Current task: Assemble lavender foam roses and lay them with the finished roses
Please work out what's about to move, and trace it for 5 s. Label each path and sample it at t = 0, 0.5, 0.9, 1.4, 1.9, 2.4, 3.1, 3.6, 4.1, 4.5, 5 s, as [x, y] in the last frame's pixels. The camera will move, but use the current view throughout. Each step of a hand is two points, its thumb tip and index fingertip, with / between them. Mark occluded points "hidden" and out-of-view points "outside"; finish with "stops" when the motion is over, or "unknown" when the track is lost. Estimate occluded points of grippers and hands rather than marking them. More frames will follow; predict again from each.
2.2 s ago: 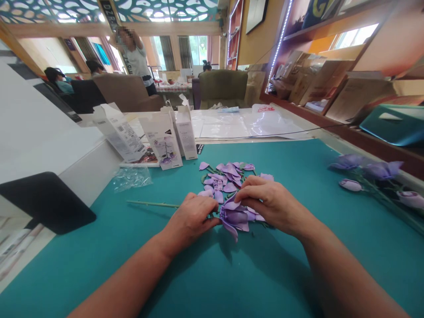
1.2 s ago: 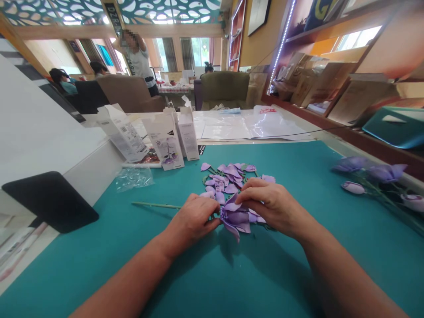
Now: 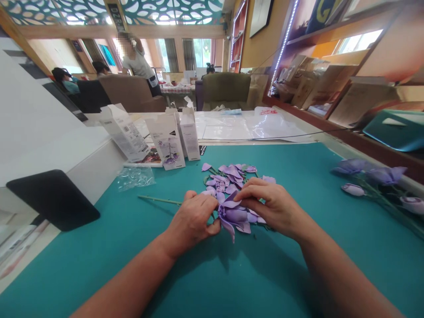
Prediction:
lavender rose with bud on a green stem: [227, 213] [218, 200] [217, 199] [217, 200] [218, 200] [217, 199] [218, 199] [219, 200] [218, 204] stops
lavender petal: hidden [270, 189] [269, 188] [266, 188] [257, 189] [254, 187] [254, 182] [226, 190] [217, 198] stops
left hand: [213, 215]/[215, 215] [212, 205]/[212, 193] [210, 204]/[212, 195] [209, 207]/[212, 196] [210, 206]/[211, 194] [209, 205]/[211, 196] [210, 206]/[213, 193] [211, 207]/[212, 199] [210, 209]/[210, 203] stops
right hand: [241, 197]/[235, 203] [282, 177]/[277, 178] [268, 188]/[271, 190] [267, 192]/[269, 193] [262, 191]/[263, 188] [254, 191]/[254, 187] [257, 179]/[261, 180] [229, 188]/[242, 198] [223, 192]/[236, 204] stops

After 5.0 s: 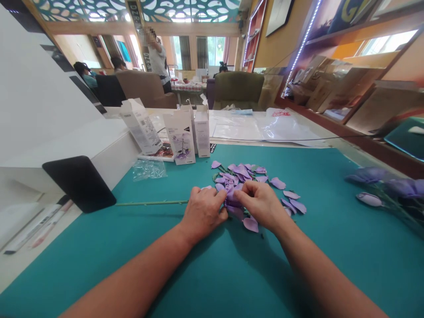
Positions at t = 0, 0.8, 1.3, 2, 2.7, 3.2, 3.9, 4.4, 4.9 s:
lavender rose with bud on a green stem: [231, 201] [224, 196] [218, 189] [220, 192] [225, 195] [226, 197] stops
lavender petal: [299, 206] [299, 206] [299, 206] [294, 189] [244, 185] [235, 190] [235, 193] stops
left hand: [221, 206]/[222, 201] [217, 202]/[217, 198] [213, 195]/[211, 192] [212, 198]/[212, 193] [217, 202]/[218, 194] [218, 204]/[218, 197] [219, 205]/[219, 200] stops
right hand: [235, 191]/[247, 201] [275, 172]/[276, 183] [302, 195]/[299, 196] [292, 190]/[299, 196] [245, 187]/[250, 193] [237, 193]/[249, 200] [234, 196]/[244, 204] [233, 198]/[243, 205] [231, 197]/[241, 206]

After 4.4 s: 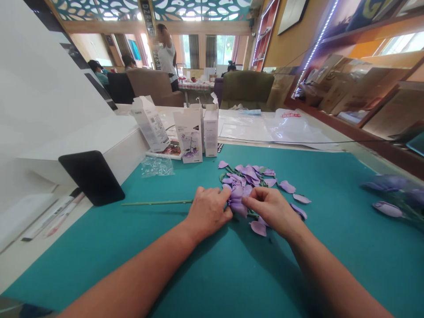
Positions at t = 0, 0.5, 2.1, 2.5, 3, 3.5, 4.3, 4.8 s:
lavender rose with bud on a green stem: [235, 200] [235, 200] [250, 200] [255, 202] [247, 189] [216, 146] [256, 151] [252, 153]
left hand: [226, 207]/[226, 202] [225, 207]/[226, 202] [242, 208]/[245, 182] [244, 213]/[248, 187] [242, 199]/[240, 166] [241, 160]/[238, 148] [217, 151]/[247, 144] [197, 126]/[216, 129]
right hand: [243, 199]/[253, 207] [241, 198]/[250, 208] [288, 188]/[267, 188] [290, 186]/[273, 197] [266, 215]/[262, 203] [261, 194]/[251, 186] [273, 187]/[264, 191] [277, 188]/[268, 190]

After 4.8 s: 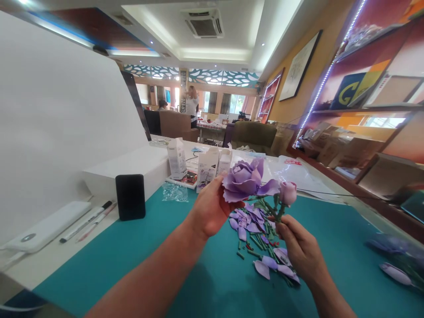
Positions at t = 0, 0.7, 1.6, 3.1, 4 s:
lavender rose with bud on a green stem: [260, 194] [265, 193] [245, 194] stops
left hand: [226, 173]/[239, 177] [228, 176]/[241, 195] [266, 216]/[262, 215] [266, 213]/[258, 210] [257, 200]/[258, 200]
right hand: [278, 224]/[272, 226] [284, 223]/[279, 223] [270, 224]/[264, 222] stops

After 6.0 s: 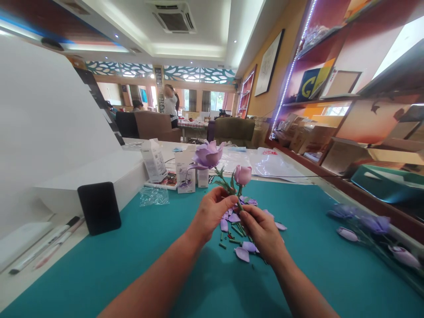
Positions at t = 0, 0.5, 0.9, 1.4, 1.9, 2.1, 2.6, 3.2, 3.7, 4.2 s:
left hand: [238, 194]/[236, 195] [225, 183]/[223, 184] [232, 186]/[226, 186] [236, 188]/[231, 187] [242, 193]/[236, 191] [246, 198]/[241, 196] [247, 199]/[243, 203] [246, 197]/[241, 197] [236, 189]/[234, 194] [226, 189]/[223, 189]
right hand: [239, 212]/[234, 213] [239, 213]/[233, 216] [239, 217]/[233, 218] [239, 217]/[234, 220] [239, 218]/[234, 220] [239, 219]/[234, 221] [238, 220]/[235, 223] [239, 219]/[235, 222] [238, 220]/[234, 224] [242, 217]/[234, 219]

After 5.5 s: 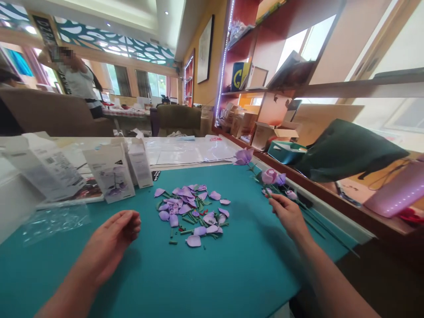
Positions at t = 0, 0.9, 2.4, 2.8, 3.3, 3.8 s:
lavender rose with bud on a green stem: [261, 178] [285, 201] [281, 197] [275, 195] stops
left hand: [140, 217]/[136, 217] [149, 223]/[145, 219] [155, 222]/[148, 223] [149, 215]/[142, 228] [151, 217]/[147, 236] [152, 218]/[147, 237]
right hand: [268, 199]/[265, 197] [297, 212]/[294, 209] [290, 206]/[292, 206] [275, 192]/[275, 192] [211, 185]/[208, 185] [209, 191]/[211, 194]

